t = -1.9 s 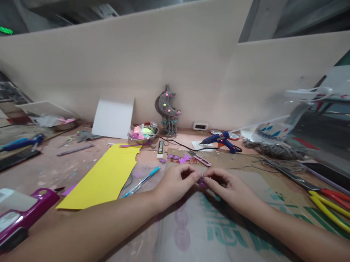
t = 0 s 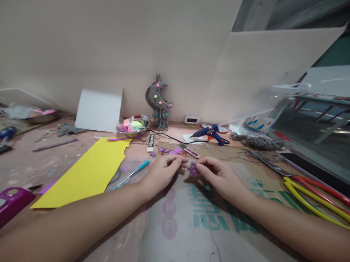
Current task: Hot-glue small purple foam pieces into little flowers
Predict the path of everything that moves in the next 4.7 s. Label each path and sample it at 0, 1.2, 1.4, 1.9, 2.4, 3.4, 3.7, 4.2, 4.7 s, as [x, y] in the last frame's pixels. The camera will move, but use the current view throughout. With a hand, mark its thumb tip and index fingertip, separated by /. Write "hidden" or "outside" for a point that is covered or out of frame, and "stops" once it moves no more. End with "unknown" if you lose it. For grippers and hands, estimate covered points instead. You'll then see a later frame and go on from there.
left hand: [185, 159]/[190, 161] [186, 165]/[190, 166] [185, 163]/[190, 163] [181, 168]/[182, 166] [183, 164]/[187, 163] [182, 168]/[185, 165] [184, 167]/[186, 164] [188, 161]/[190, 164] [192, 170]/[192, 173]

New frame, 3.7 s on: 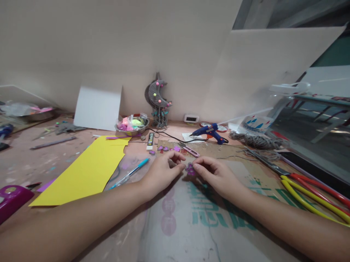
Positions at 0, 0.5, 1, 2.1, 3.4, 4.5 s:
small purple foam flower: [190, 170] [191, 167] [191, 165] [189, 160] stops
blue hot glue gun: [208, 130] [208, 130] [208, 130] [208, 130] hidden [226, 168]
left hand: [184, 165]/[185, 162] [187, 160]/[189, 162] [192, 168]/[191, 171] [187, 163]/[187, 164] stops
right hand: [193, 165]/[194, 172] [194, 163]/[194, 168] [193, 164]/[194, 170] [195, 164]/[193, 156] unknown

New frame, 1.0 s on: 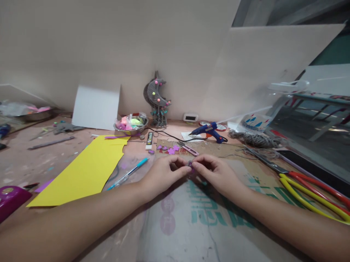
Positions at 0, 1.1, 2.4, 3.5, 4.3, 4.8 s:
small purple foam flower: [190, 165] [188, 161] stops
blue hot glue gun: [207, 129] [207, 129] hidden [225, 169] [220, 170] [220, 169]
left hand: [191, 169]/[190, 171] [186, 163]/[186, 164] [186, 162]/[185, 165] [185, 162]/[184, 164] [184, 164]/[182, 166] [183, 165]/[182, 167]
right hand: [192, 164]/[193, 170] [194, 165]/[192, 156] unknown

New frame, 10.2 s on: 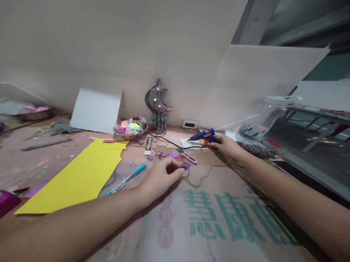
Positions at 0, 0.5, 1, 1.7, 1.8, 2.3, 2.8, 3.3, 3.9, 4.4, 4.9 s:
small purple foam flower: [186, 166] [185, 165] [187, 165] [187, 169] [188, 170] [191, 171] [187, 172] [190, 175] [188, 171] stops
left hand: [184, 169]/[182, 172] [184, 168]/[181, 171] [187, 170]/[185, 172] [184, 168]/[185, 173] [184, 169]/[185, 174] [187, 173]/[192, 170] [190, 176]/[193, 172] [186, 174]/[195, 175] [184, 171]/[193, 170] [184, 171]/[191, 172] [185, 170]/[191, 174]
right hand: [209, 143]/[209, 141] [205, 156]/[201, 148] [186, 166]/[187, 171] [196, 169]/[192, 170] [195, 168]/[192, 169] [194, 166]/[193, 167] [193, 169]/[192, 170] [193, 171]/[192, 171] [194, 171]/[189, 164] [191, 169]/[190, 169] [190, 168]/[191, 172]

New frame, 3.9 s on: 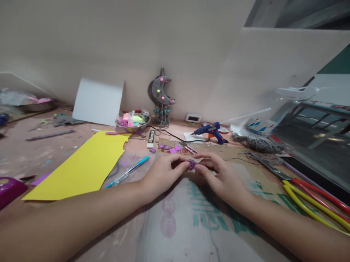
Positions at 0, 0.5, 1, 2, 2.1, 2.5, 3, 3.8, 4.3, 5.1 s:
left hand: [188, 163]/[197, 164] [188, 163]/[196, 165] [190, 163]/[196, 167] [189, 164]/[194, 169] [189, 164]/[194, 168] [190, 165]/[197, 167] [188, 159]/[189, 161] [188, 161]/[189, 162] [190, 162]/[193, 162] [190, 164]/[192, 167]
right hand: [198, 165]/[194, 158] [195, 162]/[194, 163] [194, 161]/[195, 165] [196, 164]/[194, 166] [195, 165]/[194, 165] [198, 161]/[196, 162] [211, 146]/[213, 157] [197, 159]/[192, 159] [194, 162]/[193, 167] [194, 162]/[194, 168]

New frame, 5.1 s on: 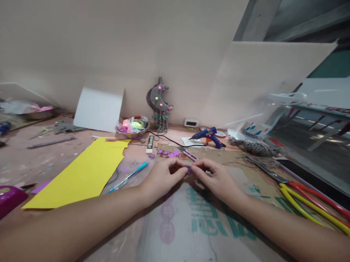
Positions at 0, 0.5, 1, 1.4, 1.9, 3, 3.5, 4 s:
left hand: [187, 169]/[190, 172] [186, 167]/[193, 167] [182, 159]/[184, 166] [185, 165]/[182, 167] [182, 157]/[177, 170] [183, 162]/[185, 165] [189, 172]/[191, 171] [187, 165]/[188, 170]

